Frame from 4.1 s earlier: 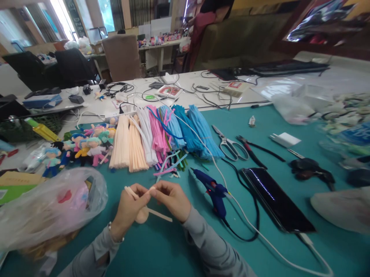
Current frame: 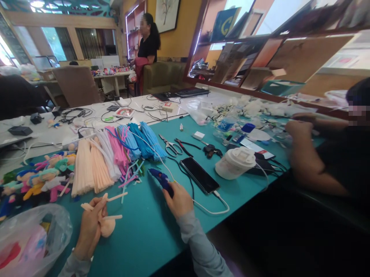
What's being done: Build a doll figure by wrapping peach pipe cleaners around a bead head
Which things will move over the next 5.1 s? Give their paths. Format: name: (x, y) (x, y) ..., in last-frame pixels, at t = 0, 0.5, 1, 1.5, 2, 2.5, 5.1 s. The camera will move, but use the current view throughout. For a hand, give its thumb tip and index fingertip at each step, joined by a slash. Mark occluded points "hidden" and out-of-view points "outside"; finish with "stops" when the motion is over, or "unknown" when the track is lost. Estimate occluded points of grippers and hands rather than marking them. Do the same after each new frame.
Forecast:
peach pipe cleaner doll with bead head: (105, 213) (104, 215) (106, 215) (109, 217) (128, 218) (158, 209) hidden
blue hot glue gun: (162, 181) (205, 165) (167, 187) (167, 185) (167, 185) (167, 185) (168, 125)
white charging cable with yellow tag: (173, 178) (173, 178) (173, 178) (173, 178) (179, 173) (174, 199) (155, 181)
left hand: (107, 196)/(104, 204) (107, 198)/(104, 206) (108, 199)/(105, 206) (110, 202)/(106, 206) (134, 204)/(132, 206) (163, 198)/(160, 198) unknown
right hand: (165, 188)/(165, 183) (201, 174)/(200, 173) (168, 195)/(168, 188) (185, 189)/(181, 184) (181, 175)/(176, 175) (182, 195)/(178, 198) (170, 131)/(170, 129)

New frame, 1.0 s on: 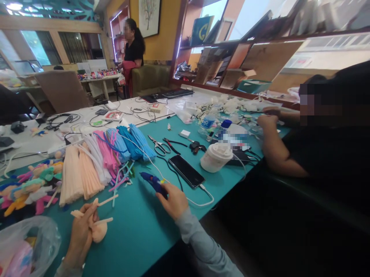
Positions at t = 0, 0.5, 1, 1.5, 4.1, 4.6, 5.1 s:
peach pipe cleaner doll with bead head: (96, 219) (99, 221) (117, 218) (146, 206) hidden hidden (145, 210)
blue hot glue gun: (155, 184) (154, 182) (154, 182) (154, 182) (155, 125) stops
white charging cable with yellow tag: (164, 180) (164, 180) (166, 170) (162, 195) (143, 179) stops
left hand: (98, 202)/(95, 210) (100, 205)/(97, 210) (123, 204)/(122, 206) (150, 194)/(147, 195) unknown
right hand: (158, 192)/(157, 186) (173, 184)/(170, 180) (168, 172)/(164, 172) (168, 190)/(166, 193) (158, 131)/(159, 129) (159, 139)/(159, 136) unknown

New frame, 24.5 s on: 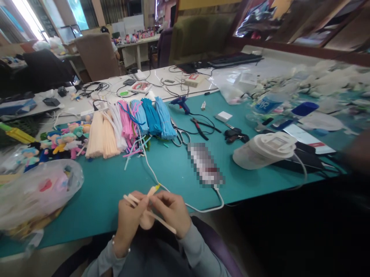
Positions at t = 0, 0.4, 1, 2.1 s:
peach pipe cleaner doll with bead head: (146, 209) (143, 216) (144, 208) (134, 197)
left hand: (149, 197)/(149, 202) (149, 200)/(146, 204) (144, 203)/(146, 194) unknown
right hand: (150, 195)/(153, 205) (149, 192)/(151, 199) (158, 186)/(160, 195) (145, 196)/(145, 195)

